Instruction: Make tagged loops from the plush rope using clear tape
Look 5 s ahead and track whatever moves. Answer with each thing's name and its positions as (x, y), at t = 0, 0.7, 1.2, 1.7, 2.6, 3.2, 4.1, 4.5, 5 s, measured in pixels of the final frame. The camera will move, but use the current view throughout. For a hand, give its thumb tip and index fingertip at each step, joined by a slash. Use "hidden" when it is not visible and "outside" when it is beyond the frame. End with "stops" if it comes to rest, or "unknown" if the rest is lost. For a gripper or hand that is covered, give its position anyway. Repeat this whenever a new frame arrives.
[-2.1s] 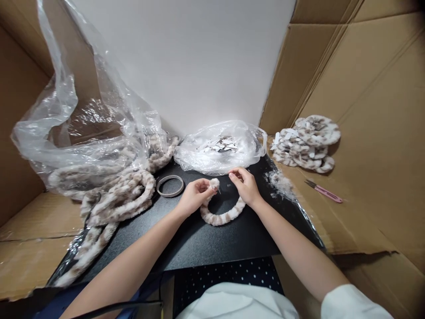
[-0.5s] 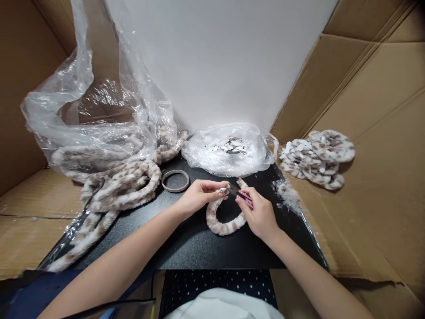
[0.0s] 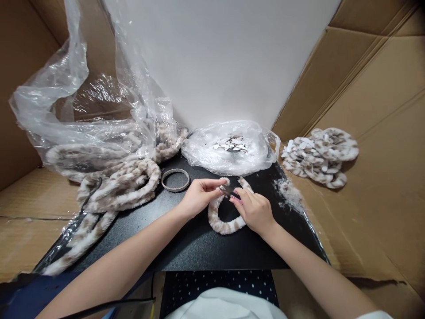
pink thread snips: (234, 195) (233, 193) (231, 191) (229, 192) (229, 194) (228, 193) (231, 195) (272, 182) (316, 194)
right hand: (231, 198)/(233, 192) (230, 197)/(232, 190) (229, 197)/(231, 190) (226, 197)/(229, 191) (227, 197)/(230, 193) (225, 197)/(228, 193) (227, 197)/(230, 197) (266, 183)/(266, 180) (312, 194)/(314, 194)

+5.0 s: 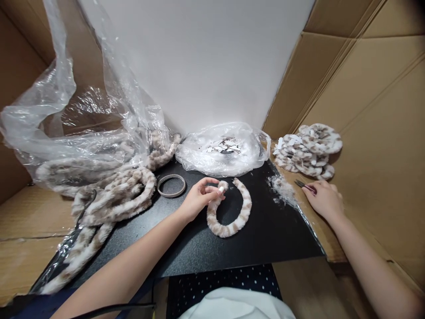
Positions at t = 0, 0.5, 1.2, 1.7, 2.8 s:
short white and brown plush rope: (230, 230) (226, 233) (226, 228) (224, 224) (218, 235)
left hand: (224, 192)/(218, 185) (225, 200)/(218, 173) (221, 190)/(214, 182) (214, 180)/(211, 182) (221, 189)/(218, 181)
right hand: (304, 188)/(307, 187) (208, 190)/(208, 192) (240, 187)/(245, 187) (229, 180)/(231, 177) (221, 189)/(222, 189)

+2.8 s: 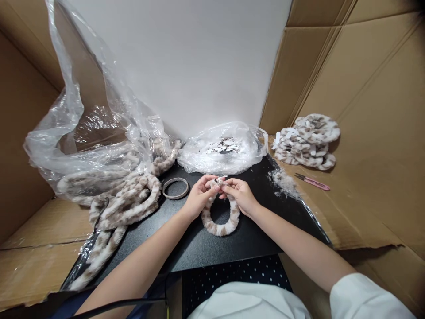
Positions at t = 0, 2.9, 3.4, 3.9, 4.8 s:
short white and brown plush rope: (221, 229) (207, 227) (207, 229) (209, 224) (212, 223)
left hand: (220, 186)/(217, 179) (204, 175)/(206, 176) (207, 176)/(206, 178) (207, 176)/(204, 177) (209, 178)/(207, 180)

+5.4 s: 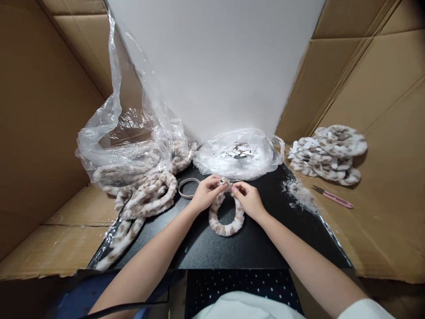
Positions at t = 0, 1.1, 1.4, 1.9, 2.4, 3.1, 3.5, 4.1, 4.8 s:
roll of clear tape: (189, 188) (219, 184) (220, 185) (223, 185) (224, 184) (223, 180) (214, 175) (213, 175) (211, 178)
left hand: (228, 185)/(227, 187) (227, 197)/(221, 199) (227, 199)/(222, 200) (227, 195)/(224, 196) (227, 196)/(228, 195) (218, 187)/(216, 190) (216, 182)/(213, 188) (215, 184)/(213, 188) (217, 184)/(210, 193)
right hand: (232, 188)/(231, 190) (228, 192)/(231, 192) (230, 190)/(231, 194) (230, 191)/(232, 189) (233, 188)/(234, 193) (227, 207)/(233, 213) (242, 177)/(246, 184) (222, 185)/(228, 181) (224, 189)/(226, 196)

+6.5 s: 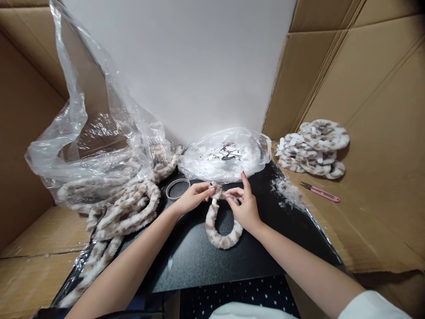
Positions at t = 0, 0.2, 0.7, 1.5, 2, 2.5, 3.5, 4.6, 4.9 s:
short white and brown plush rope: (224, 242) (224, 246) (224, 255) (231, 244) (231, 243) (227, 238) (228, 232) (227, 237) (227, 237)
left hand: (217, 191)/(220, 194) (217, 197)/(218, 203) (221, 209)/(217, 217) (221, 202)/(216, 198) (224, 200)/(224, 201) (222, 196)/(220, 200) (224, 205)/(225, 210) (225, 200)/(221, 201) (227, 199)/(219, 205)
right hand: (228, 197)/(241, 171) (227, 198)/(241, 171) (225, 202)/(238, 174) (221, 202)/(222, 204) (222, 200)/(224, 202) (222, 206)/(225, 202) (228, 200)/(225, 203) (222, 192)/(220, 196) (222, 193)/(220, 196)

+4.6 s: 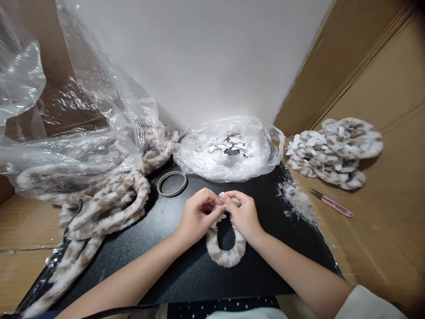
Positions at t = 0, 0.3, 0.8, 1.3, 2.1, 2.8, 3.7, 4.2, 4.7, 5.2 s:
right hand: (223, 196)/(220, 199) (223, 196)/(220, 200) (225, 201)/(221, 206) (223, 206)/(220, 211) (223, 213)/(220, 216) (224, 214)/(224, 216) (226, 211)/(223, 208) (231, 206)/(221, 208) (228, 206)/(227, 202) (228, 198)/(227, 197)

